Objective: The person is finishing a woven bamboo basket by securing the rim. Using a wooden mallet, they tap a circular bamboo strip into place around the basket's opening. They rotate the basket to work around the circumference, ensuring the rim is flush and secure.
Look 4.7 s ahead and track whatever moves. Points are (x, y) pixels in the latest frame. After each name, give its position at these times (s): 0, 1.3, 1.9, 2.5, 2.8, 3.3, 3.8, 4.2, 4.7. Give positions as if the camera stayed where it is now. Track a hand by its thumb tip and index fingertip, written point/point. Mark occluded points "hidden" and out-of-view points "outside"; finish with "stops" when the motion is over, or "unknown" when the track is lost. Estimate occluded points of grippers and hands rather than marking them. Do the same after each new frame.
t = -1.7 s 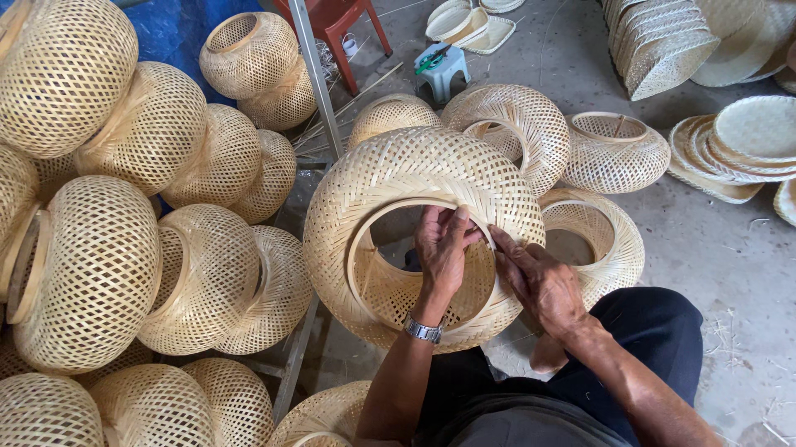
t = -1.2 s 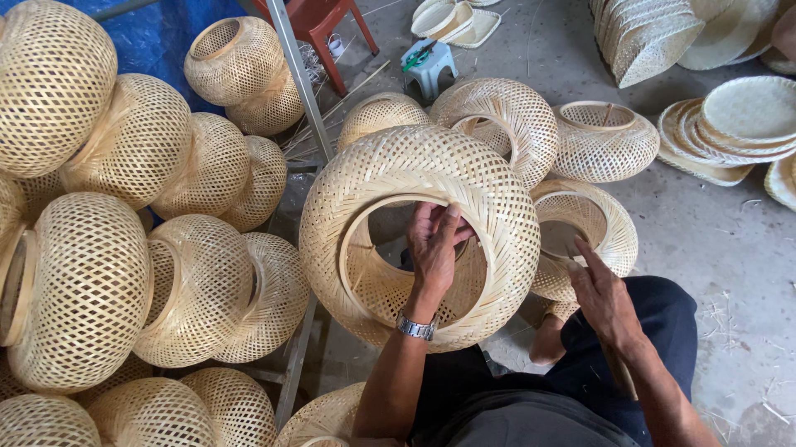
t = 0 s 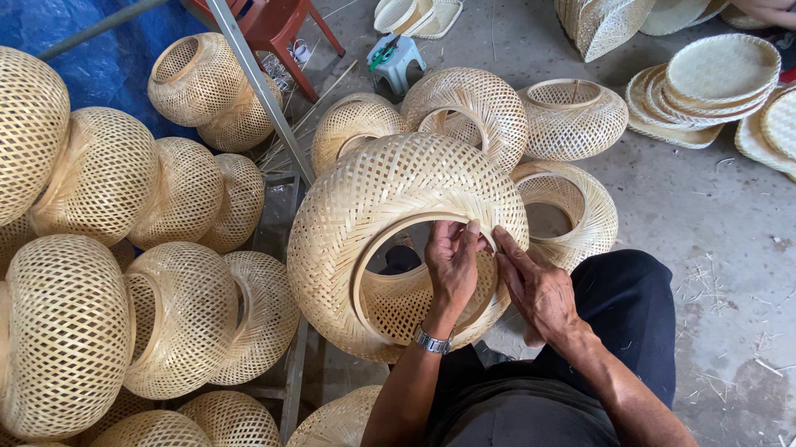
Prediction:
round woven bamboo basket: (408, 246) (429, 241) (444, 249) (459, 257) (463, 261) (411, 227) (410, 230) stops
knife with wooden handle: (542, 300) (592, 293) (595, 319) (608, 279) (610, 296) (586, 308) (569, 297) (571, 296) (596, 285)
left hand: (473, 223)/(470, 208) (455, 216)/(464, 204) (492, 239)/(500, 224) (511, 256)/(520, 242) (468, 217)/(468, 199) (454, 226)/(448, 203) stops
right hand: (501, 265)/(500, 229) (559, 257)/(568, 220) (526, 293)/(518, 242) (553, 244)/(571, 198) (559, 256)/(577, 216) (526, 280)/(531, 230) (501, 273)/(504, 222) (501, 272)/(481, 234) (589, 219)/(587, 196)

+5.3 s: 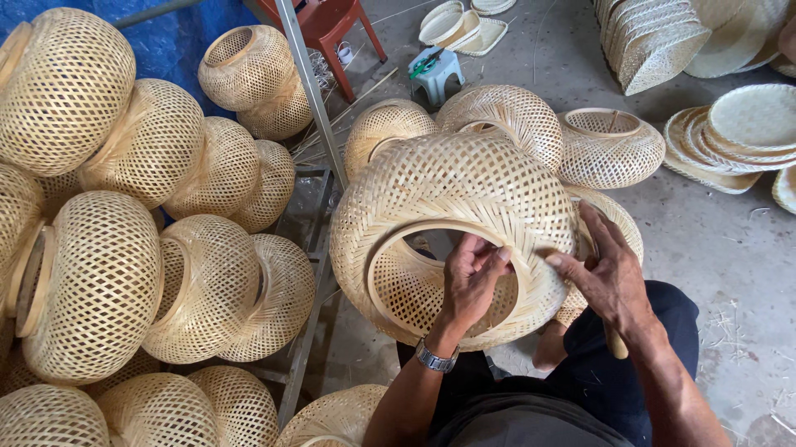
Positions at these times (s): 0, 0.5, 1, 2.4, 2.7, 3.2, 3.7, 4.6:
round woven bamboo basket: (453, 241) (462, 243) (448, 235) (462, 228) (468, 222) (453, 208) (440, 229) (439, 225)
knife with wooden handle: (603, 288) (612, 298) (571, 291) (585, 303) (587, 321) (599, 326) (582, 276) (596, 326)
left hand: (505, 250)/(502, 224) (479, 235)/(468, 207) (484, 244)/(478, 224) (519, 244)/(509, 226) (543, 231)/(533, 220) (535, 261)/(522, 247) (524, 296)/(516, 280) (425, 202)/(430, 189)
right hand: (549, 261)/(583, 205) (561, 279)/(585, 236) (529, 271)/(524, 244) (548, 280)/(572, 231) (564, 291)/(584, 256) (591, 288)/(580, 284) (531, 267)/(561, 196) (589, 274)/(573, 271)

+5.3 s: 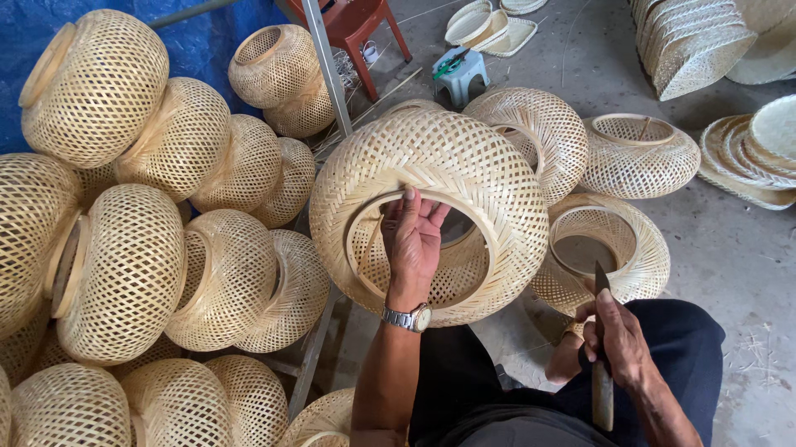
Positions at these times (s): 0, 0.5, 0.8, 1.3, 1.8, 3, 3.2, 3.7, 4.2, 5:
round woven bamboo basket: (429, 217) (425, 220) (427, 226) (433, 234) (435, 237) stops
knife with wooden handle: (602, 346) (579, 329) (566, 314) (548, 317) (546, 295) (566, 265) (563, 273) (561, 304) (565, 300) (568, 352)
left hand: (409, 191)/(412, 179) (405, 199)/(406, 184) (431, 227)/(429, 216) (452, 242)/(450, 226) (468, 244)/(467, 229) (449, 244)/(447, 228) (447, 241)/(448, 226) (443, 238)/(445, 221) (445, 239)/(447, 222) (440, 241)/(447, 230)
right hand: (607, 294)/(588, 284) (569, 291)/(563, 323) (544, 294)/(537, 288) (515, 287)/(521, 275) (518, 283)/(530, 273) (523, 262)/(506, 238) (512, 263)/(503, 243) (512, 258)/(507, 260) (512, 249)/(510, 271) (532, 311)/(522, 301)

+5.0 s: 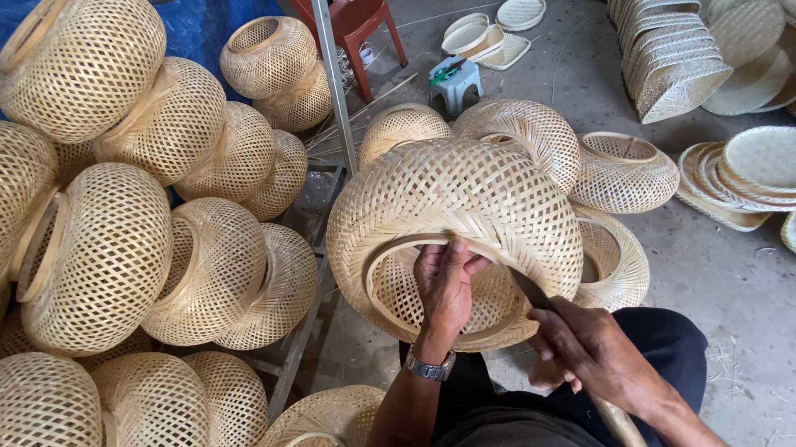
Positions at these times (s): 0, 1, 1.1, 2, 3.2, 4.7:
round woven bamboo basket: (454, 243) (456, 248) (460, 250) (470, 252) (460, 253) (488, 246)
knife with wooden handle: (577, 360) (557, 313) (564, 314) (575, 322) (668, 278) (687, 263)
left hand: (456, 244)/(463, 233) (459, 250)/(462, 235) (473, 257)/(461, 233) (500, 259)/(482, 235) (507, 260)/(491, 221) (522, 278)/(524, 241)
right hand: (543, 318)/(531, 308) (519, 296)/(505, 276) (533, 293)/(520, 266) (549, 292)/(535, 263) (591, 269)/(584, 234) (609, 296)/(629, 279)

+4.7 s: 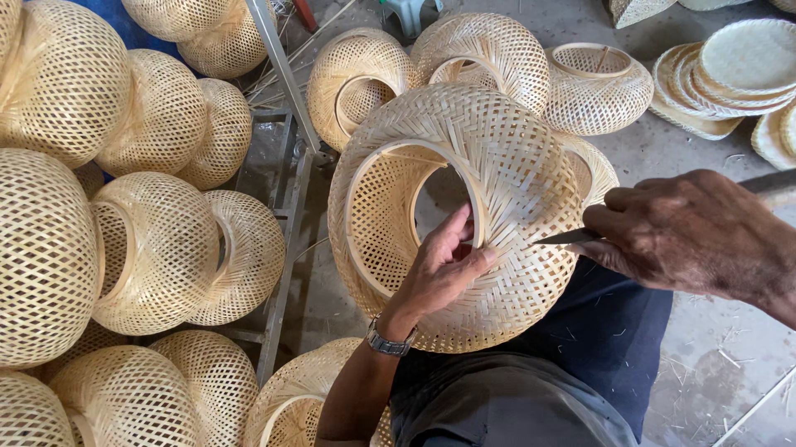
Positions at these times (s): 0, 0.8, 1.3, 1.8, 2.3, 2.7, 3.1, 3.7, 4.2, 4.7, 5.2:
round woven bamboo basket: (454, 217) (451, 217) (451, 217) (455, 220) (457, 221) (449, 218) (432, 214) (417, 199) (419, 194) (409, 177) (434, 181)
knife with wooden handle: (678, 214) (664, 240) (665, 267) (668, 214) (665, 226) (667, 255) (587, 282) (563, 265) (566, 266) (546, 236) (564, 260)
left hand: (494, 251)/(494, 206) (499, 240)/(496, 192) (500, 238)/(495, 193) (509, 247)/(508, 197) (511, 251)/(508, 196) (490, 243)/(478, 191) (474, 243)/(457, 187) (465, 246)/(442, 192) (431, 188)/(436, 163) (445, 202)/(438, 174) (436, 197)/(420, 158)
right hand: (591, 259)/(613, 236) (595, 256)/(579, 240) (585, 259)/(585, 246) (563, 265)/(576, 243) (564, 269)/(571, 253) (600, 261)/(605, 246) (559, 258)/(556, 222) (529, 252)/(539, 204) (532, 245)/(534, 208) (490, 230)/(550, 171) (516, 237)/(568, 194)

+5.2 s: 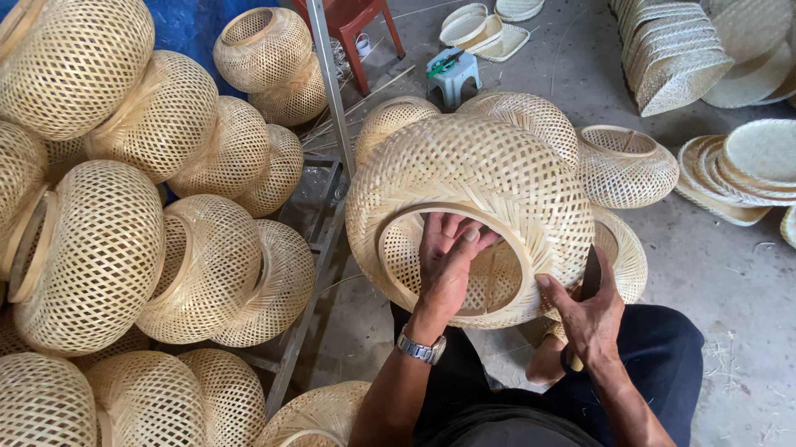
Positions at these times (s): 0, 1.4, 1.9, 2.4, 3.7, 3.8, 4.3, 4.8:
round woven bamboo basket: (469, 221) (446, 221) (443, 223) (445, 223) (445, 230) (445, 230) (444, 233) (449, 238)
knife with wooden handle: (585, 308) (574, 262) (570, 266) (571, 267) (562, 307) (561, 308) (563, 310) (574, 315)
left hand: (474, 233)/(461, 200) (499, 250)/(483, 223) (497, 253)/(481, 229) (500, 254)/(482, 229) (490, 280)/(449, 248) (490, 280)/(449, 249) (489, 284)/(466, 264) (471, 274)/(464, 264)
right hand: (540, 281)/(590, 248) (525, 254)/(577, 205) (524, 256)/(577, 207) (525, 258)/(581, 208) (517, 294)/(559, 240) (515, 295)/(559, 241) (514, 299)/(558, 244) (528, 300)/(567, 249)

